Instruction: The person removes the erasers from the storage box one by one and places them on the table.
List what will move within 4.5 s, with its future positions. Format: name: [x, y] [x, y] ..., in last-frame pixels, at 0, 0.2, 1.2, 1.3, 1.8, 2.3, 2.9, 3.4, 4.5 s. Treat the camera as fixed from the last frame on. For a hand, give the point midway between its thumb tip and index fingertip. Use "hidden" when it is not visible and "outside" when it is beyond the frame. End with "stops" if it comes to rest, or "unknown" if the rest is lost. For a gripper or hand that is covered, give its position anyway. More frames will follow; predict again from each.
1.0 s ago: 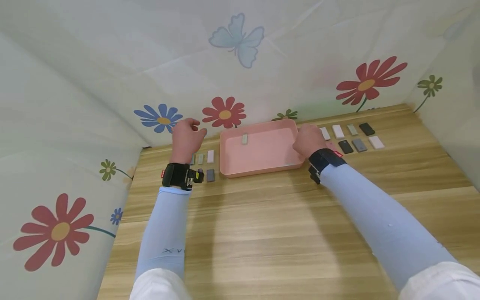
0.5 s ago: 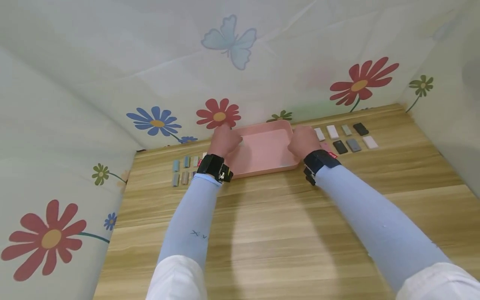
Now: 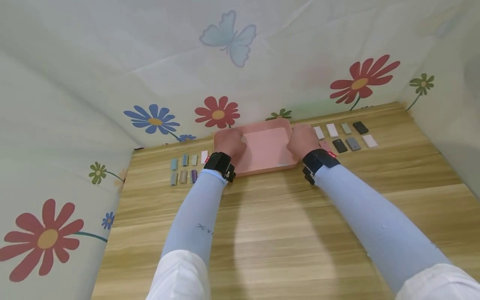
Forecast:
pale green eraser: hidden hidden [239, 154] [225, 152] [158, 152] [157, 161] [166, 163] hidden [165, 166]
left hand: [246, 143] [248, 147] [245, 154] [231, 152] [165, 152] [165, 162] [172, 162] [178, 156] [223, 165]

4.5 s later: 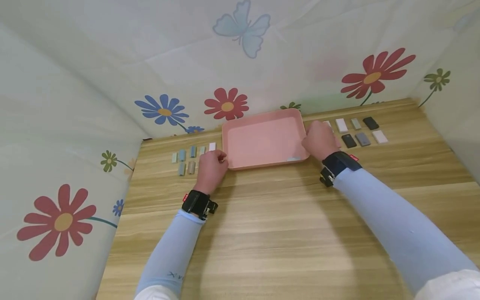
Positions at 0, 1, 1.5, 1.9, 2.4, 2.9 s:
light blue eraser: [294, 158] [297, 156] [298, 156] [282, 149] [263, 140] [179, 142]
left hand: [231, 158] [303, 153] [303, 156] [302, 157] [269, 141] [188, 142]

